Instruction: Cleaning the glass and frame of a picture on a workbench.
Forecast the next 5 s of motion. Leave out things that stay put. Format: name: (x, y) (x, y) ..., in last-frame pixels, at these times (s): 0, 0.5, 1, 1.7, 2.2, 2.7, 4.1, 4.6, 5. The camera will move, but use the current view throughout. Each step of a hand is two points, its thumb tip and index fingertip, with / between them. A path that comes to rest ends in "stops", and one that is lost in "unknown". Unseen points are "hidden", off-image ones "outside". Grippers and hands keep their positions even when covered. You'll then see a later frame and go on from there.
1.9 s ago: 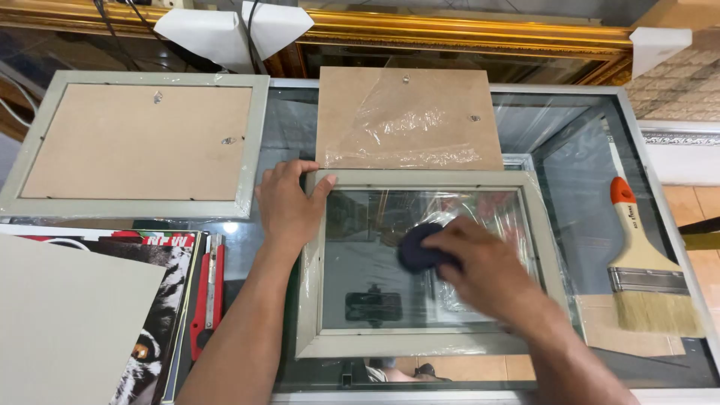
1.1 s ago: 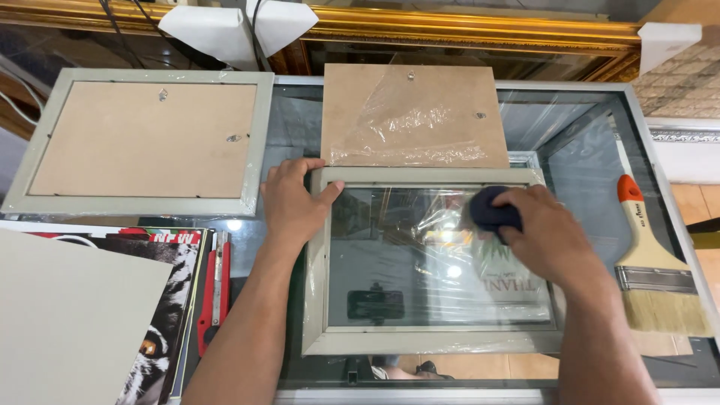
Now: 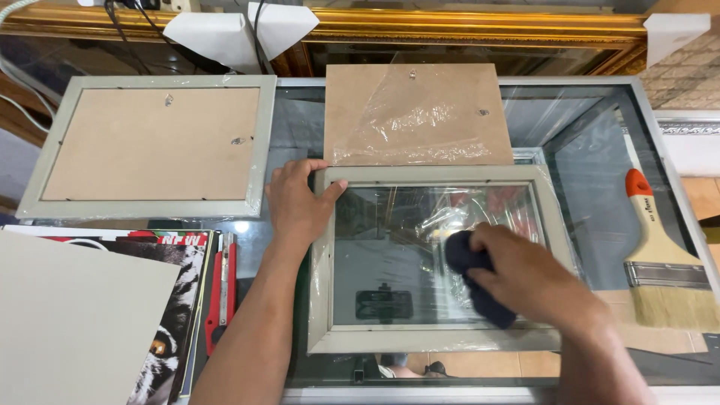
dark blue cloth: (472, 270) (388, 293) (425, 228) (392, 230) (485, 202) (475, 212) (351, 204) (508, 245) (355, 201)
left hand: (341, 186)/(325, 168) (341, 183)/(324, 164) (345, 183)/(326, 165) (344, 182)/(326, 167) (343, 182)/(328, 165) (342, 182)/(325, 166) (332, 173)/(325, 169) (341, 174)/(323, 165) (328, 166)/(325, 166)
right hand: (479, 278)/(479, 254) (408, 316)/(388, 295) (432, 264)/(428, 209) (379, 302)/(364, 248) (448, 239)/(474, 198) (465, 235)/(465, 219) (349, 241)/(350, 224) (498, 282)/(488, 259) (350, 241)/(350, 208)

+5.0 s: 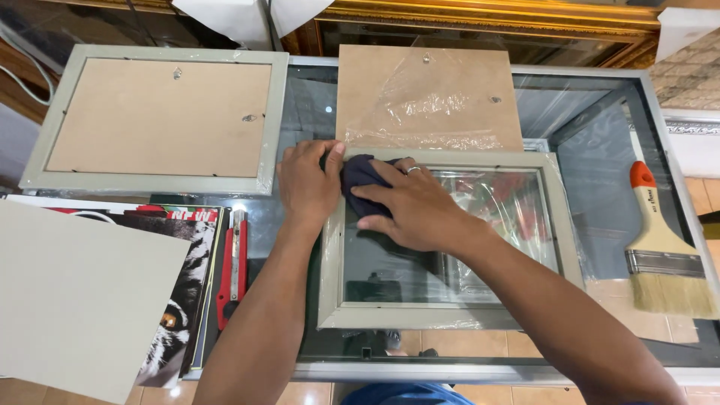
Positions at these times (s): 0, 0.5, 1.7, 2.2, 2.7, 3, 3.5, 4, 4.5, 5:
dark blue cloth: (367, 186) (481, 263) (389, 252) (447, 211) (464, 192) (373, 243) (439, 211) (490, 203) (393, 231) (429, 210)
left hand: (340, 149)/(337, 150) (353, 161)/(336, 146) (357, 160)/(336, 149) (359, 162)/(338, 149) (361, 161)/(338, 149) (359, 160)/(338, 148) stops
right hand: (361, 226)/(361, 193) (482, 303)/(470, 280) (381, 308)/(380, 272) (427, 244)/(435, 220) (458, 214)/(454, 202) (374, 298)/(367, 267) (422, 257)/(430, 226) (479, 205)/(479, 208) (394, 270)/(392, 252) (413, 245)/(424, 220)

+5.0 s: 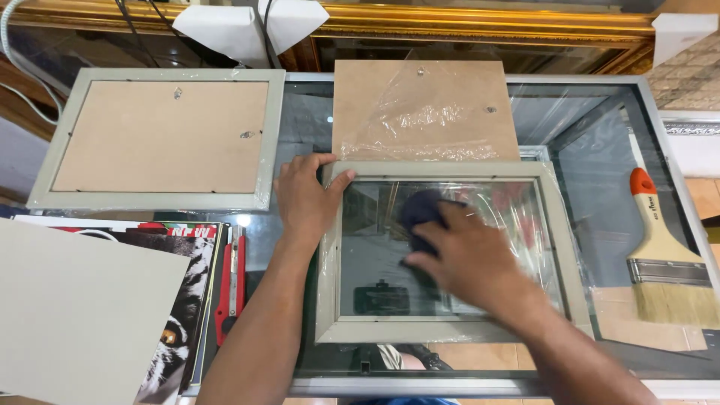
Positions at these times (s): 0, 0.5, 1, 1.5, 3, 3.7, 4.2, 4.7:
dark blue cloth: (425, 220) (500, 219) (388, 240) (444, 214) (417, 229) (402, 235) (375, 278) (380, 275)
right hand: (410, 256)/(421, 230) (483, 219)/(485, 222) (399, 267)/(387, 254) (445, 230)/(441, 217) (424, 255)/(416, 218) (416, 259)/(396, 229) (403, 301)/(366, 281) (410, 298)/(373, 281)

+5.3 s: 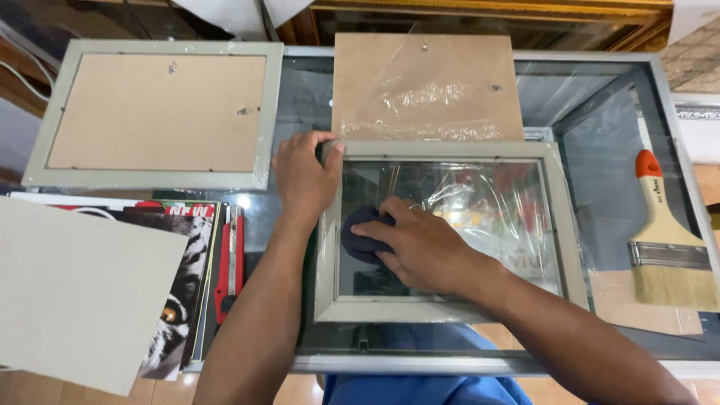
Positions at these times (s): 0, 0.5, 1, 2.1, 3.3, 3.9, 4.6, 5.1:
dark blue cloth: (367, 234) (450, 185) (360, 202) (497, 199) (356, 193) (365, 188) (433, 192) (499, 198)
left hand: (342, 149)/(334, 143) (348, 151)/(335, 143) (350, 153)/(332, 143) (349, 152)/(331, 145) (348, 152)/(330, 142) (347, 151)/(330, 143) (509, 285)/(514, 264) unknown
right hand: (386, 257)/(361, 233) (468, 208)/(450, 185) (369, 229)/(363, 207) (500, 211)/(498, 185) (365, 212)/(356, 189) (369, 204)/(366, 184) (441, 210)/(437, 189) (490, 205)/(486, 181)

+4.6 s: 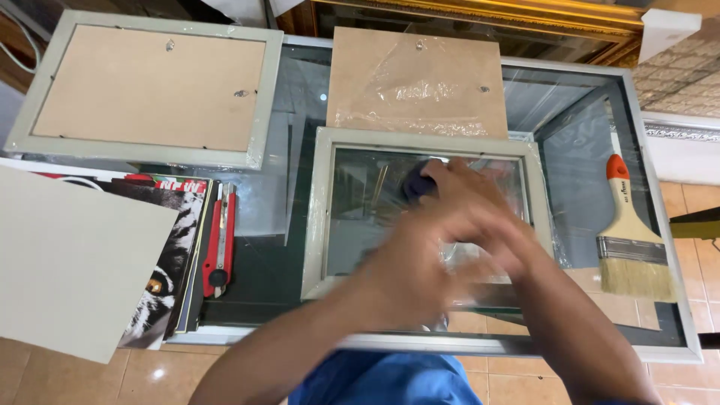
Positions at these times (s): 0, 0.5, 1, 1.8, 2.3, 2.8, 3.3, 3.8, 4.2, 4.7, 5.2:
dark blue cloth: (422, 183) (483, 192) (376, 189) (384, 178) (374, 189) (405, 177) (475, 182) (363, 179) (481, 187) (483, 183) (402, 230)
right hand: (428, 200)/(426, 180) (474, 197)/(472, 176) (397, 191)/(402, 170) (388, 182)/(391, 161) (380, 199)/(382, 179) (420, 194)/(410, 176) (474, 200)/(461, 176) (381, 194)/(374, 174) (476, 190)/(477, 166) (488, 203)/(477, 176) (406, 236)/(401, 207)

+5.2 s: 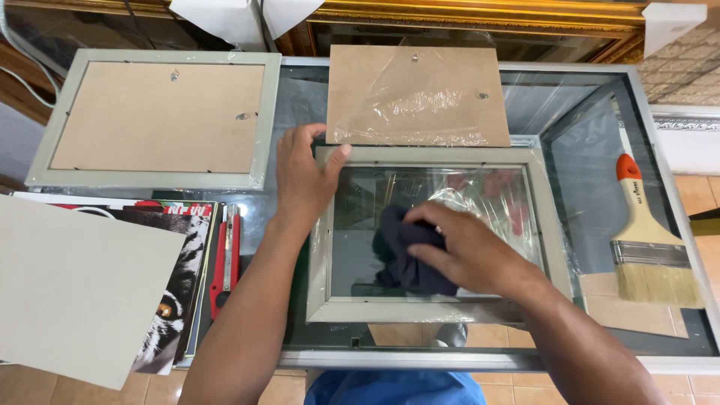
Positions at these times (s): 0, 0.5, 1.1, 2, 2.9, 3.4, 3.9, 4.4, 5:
dark blue cloth: (412, 250) (416, 212) (411, 217) (395, 205) (357, 226) (508, 196) (363, 267) (539, 275) (381, 222)
left hand: (353, 152)/(326, 133) (413, 208)/(419, 181) (417, 197)/(410, 191) (405, 186)/(385, 175) (363, 204)/(348, 204) (517, 212)/(510, 202) (342, 264)/(370, 262) (527, 254)/(533, 264) (380, 225)/(367, 212)
right hand: (416, 255)/(409, 226) (418, 224)/(425, 198) (417, 221)/(423, 203) (529, 148)/(510, 146) (524, 156)/(513, 147) stops

